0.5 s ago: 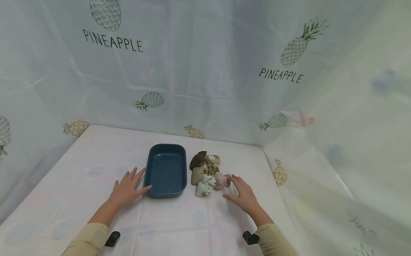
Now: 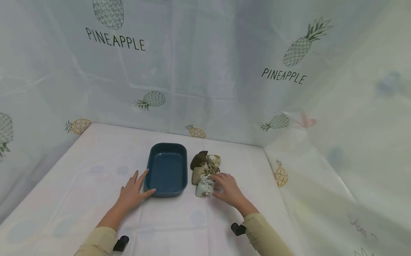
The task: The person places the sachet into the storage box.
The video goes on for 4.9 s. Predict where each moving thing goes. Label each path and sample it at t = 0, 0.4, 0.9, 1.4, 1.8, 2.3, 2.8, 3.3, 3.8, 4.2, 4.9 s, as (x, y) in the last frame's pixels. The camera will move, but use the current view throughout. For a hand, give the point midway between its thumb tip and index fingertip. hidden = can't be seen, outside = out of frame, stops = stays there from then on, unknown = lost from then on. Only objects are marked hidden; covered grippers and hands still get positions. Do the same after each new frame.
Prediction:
pale blue sachet: (204, 187) (204, 188) (203, 188) (202, 189) (201, 173) (187, 155) (180, 148) (179, 149) (178, 152) stops
right hand: (211, 188) (207, 189) (205, 191) (202, 192) (201, 174) (190, 151) (184, 145) (181, 147) (180, 150) (185, 148) (199, 161)

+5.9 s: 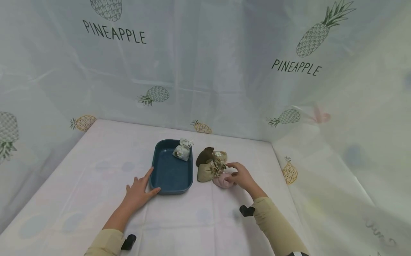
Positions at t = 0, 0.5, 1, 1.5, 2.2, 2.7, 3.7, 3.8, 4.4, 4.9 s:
pink sachet: (223, 181) (222, 184) (221, 186) (213, 184) (186, 158) (170, 152) (167, 155) stops
right hand: (227, 173) (227, 184) (225, 187) (218, 184) (191, 159) (174, 152) (168, 154) (168, 154) (183, 154) (199, 159)

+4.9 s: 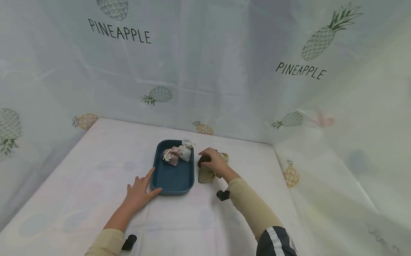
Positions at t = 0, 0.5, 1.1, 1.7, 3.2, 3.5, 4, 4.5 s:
tan burlap sachet: hidden (205, 175) (206, 174) (206, 174) (211, 178) (211, 178) (210, 179) (203, 162)
right hand: (200, 160) (208, 174) (217, 181) (217, 179) (216, 177) (215, 180) (213, 182) (207, 166)

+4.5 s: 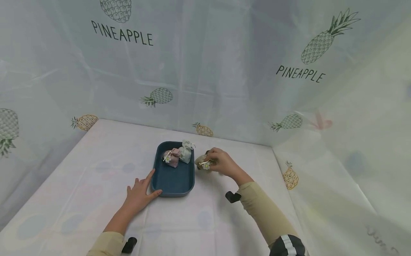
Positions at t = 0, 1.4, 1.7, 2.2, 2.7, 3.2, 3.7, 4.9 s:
tan burlap sachet: (204, 163) (180, 169) stops
right hand: (207, 167) (181, 171) (180, 172) (181, 167) (201, 165) (216, 164) (221, 162) (227, 165)

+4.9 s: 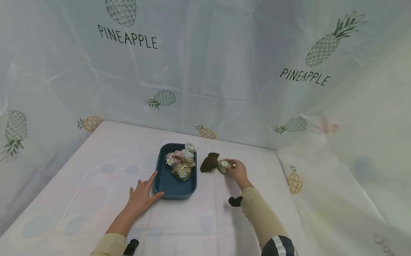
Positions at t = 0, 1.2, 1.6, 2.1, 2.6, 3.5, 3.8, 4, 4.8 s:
dark brown sachet: (209, 163) (209, 163) (208, 163) (207, 163) (206, 171) (198, 162) (186, 162) (179, 165) (169, 167)
tan burlap sachet: (224, 166) (222, 173) stops
right hand: (230, 167) (223, 166) (216, 163) (210, 165) (208, 172) (200, 160) (189, 158) (182, 161) (165, 168)

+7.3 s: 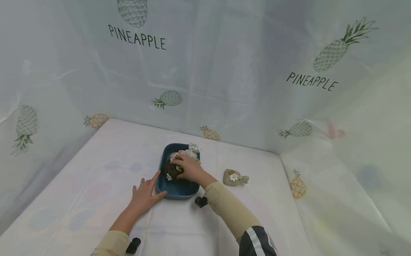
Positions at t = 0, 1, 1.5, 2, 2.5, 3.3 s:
right hand: (173, 172) (215, 178) (230, 180) (236, 179) stops

